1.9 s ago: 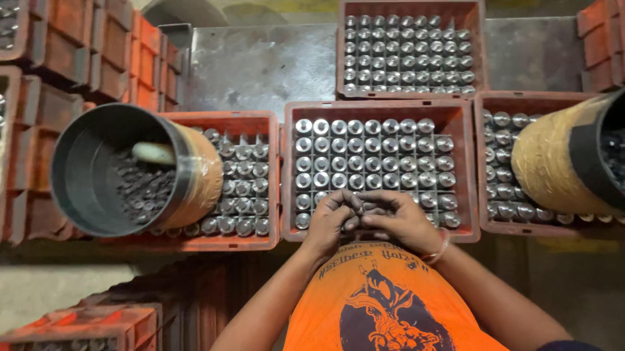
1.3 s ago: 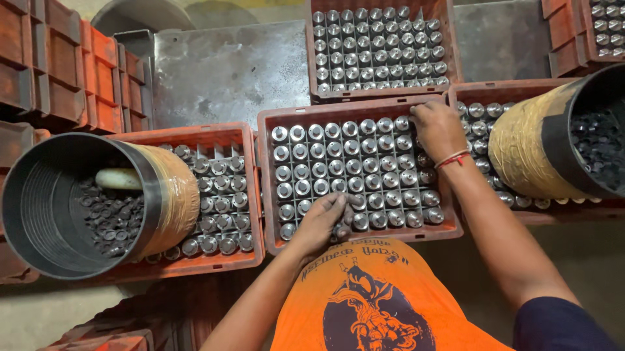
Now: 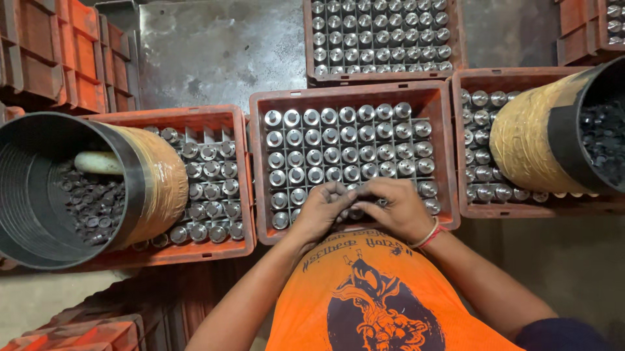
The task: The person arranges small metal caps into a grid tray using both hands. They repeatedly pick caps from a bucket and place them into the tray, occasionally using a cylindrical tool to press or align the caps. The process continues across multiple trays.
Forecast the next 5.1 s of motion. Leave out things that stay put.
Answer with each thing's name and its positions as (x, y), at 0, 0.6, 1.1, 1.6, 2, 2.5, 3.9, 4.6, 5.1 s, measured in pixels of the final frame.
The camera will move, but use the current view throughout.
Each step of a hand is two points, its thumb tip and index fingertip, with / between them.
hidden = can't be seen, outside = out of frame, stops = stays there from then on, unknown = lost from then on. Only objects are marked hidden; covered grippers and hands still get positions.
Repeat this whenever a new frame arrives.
handful of small dark caps: (342, 205) (340, 219) (338, 232) (351, 219) (335, 224) (336, 217) (336, 225) (347, 199) (409, 212)
left hand: (353, 193)/(351, 199) (339, 225)/(348, 226) (339, 234)/(346, 234) (350, 208)/(353, 207) (345, 209)/(343, 217) (345, 207)/(355, 209) (343, 235)/(344, 231) (363, 214)/(345, 207) (375, 340)/(362, 316)
right hand: (357, 205)/(356, 193) (387, 158)/(394, 148) (377, 165)/(390, 151) (346, 223)/(353, 209) (390, 190)/(390, 180) (392, 174)/(396, 165) (397, 199)/(401, 196) (356, 221)/(354, 199) (394, 220)/(404, 206)

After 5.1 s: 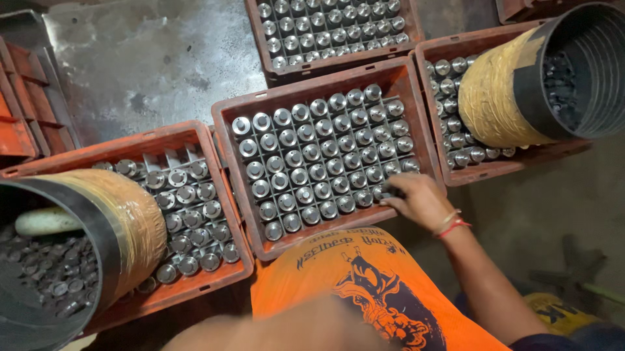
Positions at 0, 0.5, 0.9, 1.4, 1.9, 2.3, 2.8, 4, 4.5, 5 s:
handful of small dark caps: (394, 191) (392, 189) (390, 188) (356, 183) (335, 213) (339, 206) (349, 204) (343, 173) (340, 198) (341, 200)
left hand: (410, 341)/(389, 318) (443, 335)/(436, 308) (344, 194)/(348, 186) (356, 201)/(361, 179) (335, 200)/(343, 184) (339, 187)/(332, 158) (358, 193)/(341, 153) (358, 177)/(349, 169) (337, 179)/(344, 176) (345, 182)/(347, 183)
right hand: (382, 201)/(388, 186) (378, 194)/(389, 182) (374, 199)/(381, 176) (374, 176)/(370, 167) (370, 105)/(366, 101) (368, 109)/(370, 110) (364, 197)/(350, 183) (361, 171)/(357, 164) (378, 154)/(380, 139) (377, 157)/(388, 148)

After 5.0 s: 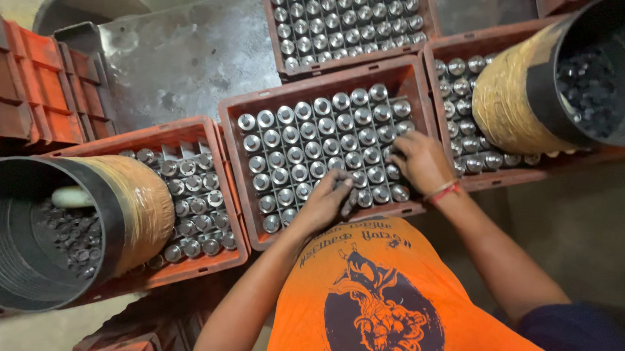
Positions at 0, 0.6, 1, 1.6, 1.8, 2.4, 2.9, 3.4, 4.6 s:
handful of small dark caps: (347, 200) (348, 192) (338, 201) (341, 181) (347, 186) (323, 198) (354, 190) (295, 160) hidden
left hand: (352, 183)/(355, 184) (356, 174)/(360, 172) (338, 181)/(347, 173) (352, 185)/(345, 167) (359, 193)/(351, 176) (328, 190)/(331, 177) (360, 187)/(360, 145) (308, 155)/(299, 132) (582, 115)/(577, 90)
right hand: (386, 159)/(398, 150) (385, 149)/(384, 140) (407, 105)/(401, 105) (367, 191)/(360, 165) (363, 206)/(364, 191) (404, 128)/(414, 123) (359, 199)/(353, 173) (416, 146)/(415, 141) (533, 204)/(542, 197)

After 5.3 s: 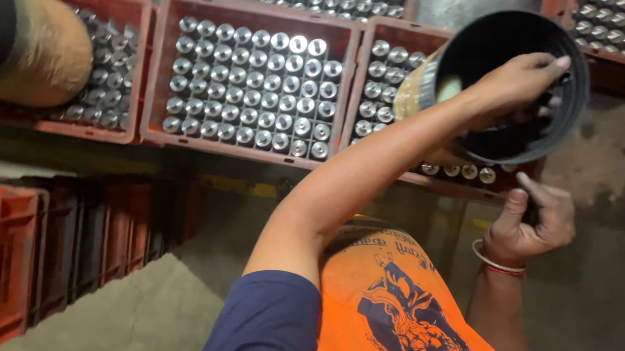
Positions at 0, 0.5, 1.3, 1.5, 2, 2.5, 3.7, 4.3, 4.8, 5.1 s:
handful of small dark caps: hidden hidden hidden (259, 177) (264, 161) (256, 171) (263, 162) (248, 151) (259, 161) (265, 184)
left hand: (577, 53)/(577, 67) (593, 57)/(601, 69) (269, 188)/(269, 188) (255, 186)/(258, 180) (267, 159)/(270, 161) (263, 174)/(265, 177) (278, 157)/(279, 177) (263, 149)/(274, 158) (272, 163)/(270, 181) (276, 177)/(265, 197)
right hand: (517, 188)/(521, 179) (537, 186)/(540, 174) (319, 138)/(327, 132) (330, 144)/(333, 145) (254, 169)/(263, 144) (340, 149)/(340, 141) (270, 165)/(275, 154) (333, 165)/(331, 158) (291, 167)/(297, 148) (272, 184)/(271, 175)

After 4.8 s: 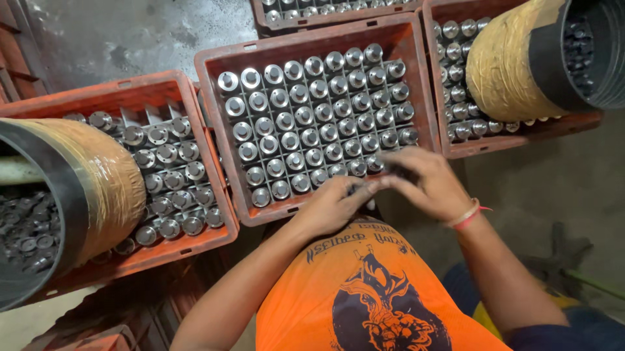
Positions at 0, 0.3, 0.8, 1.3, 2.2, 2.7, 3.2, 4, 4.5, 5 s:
cream cylindrical pressing tool: hidden hidden hidden hidden hidden hidden (464, 98) (320, 174) (298, 172) (305, 176)
handful of small dark caps: (353, 190) (370, 209) (359, 204) (348, 199) hidden hidden hidden hidden hidden hidden
left hand: (376, 187)/(370, 204) (383, 199)/(372, 221) (364, 209)/(361, 218) (362, 189)/(357, 207) outside/(598, 38) (512, 77)/(506, 72) (445, 60)/(457, 64) (317, 202)/(293, 181) (207, 201)/(190, 193) (216, 197)/(196, 190)
right hand: (390, 182)/(386, 162) (384, 208)/(378, 199) (414, 157)/(420, 155) (421, 158)/(423, 160) (412, 170)/(420, 152) (452, 178)/(465, 159) (481, 155)/(514, 98) (330, 164)/(324, 142) (306, 182)/(289, 153) (286, 198)/(263, 182)

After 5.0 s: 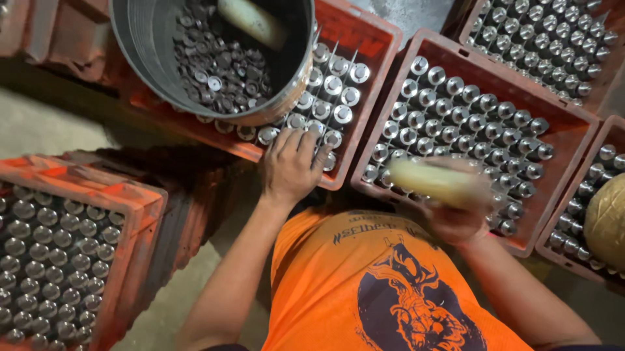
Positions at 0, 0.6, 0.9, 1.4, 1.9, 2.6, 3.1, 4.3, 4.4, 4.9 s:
cream cylindrical pressing tool: (435, 181) (472, 132) (482, 108) (464, 70) (457, 66) (484, 120) (431, 156) (495, 137) (491, 129) (550, 84)
right hand: (394, 187)/(398, 162) (471, 137)/(511, 114) (471, 111)/(478, 89) (455, 74)/(482, 39) (458, 72)/(481, 35) (480, 123)/(526, 90) (423, 164)/(434, 140) (484, 140)/(501, 126) (485, 127)/(492, 115) (545, 87)/(602, 57)

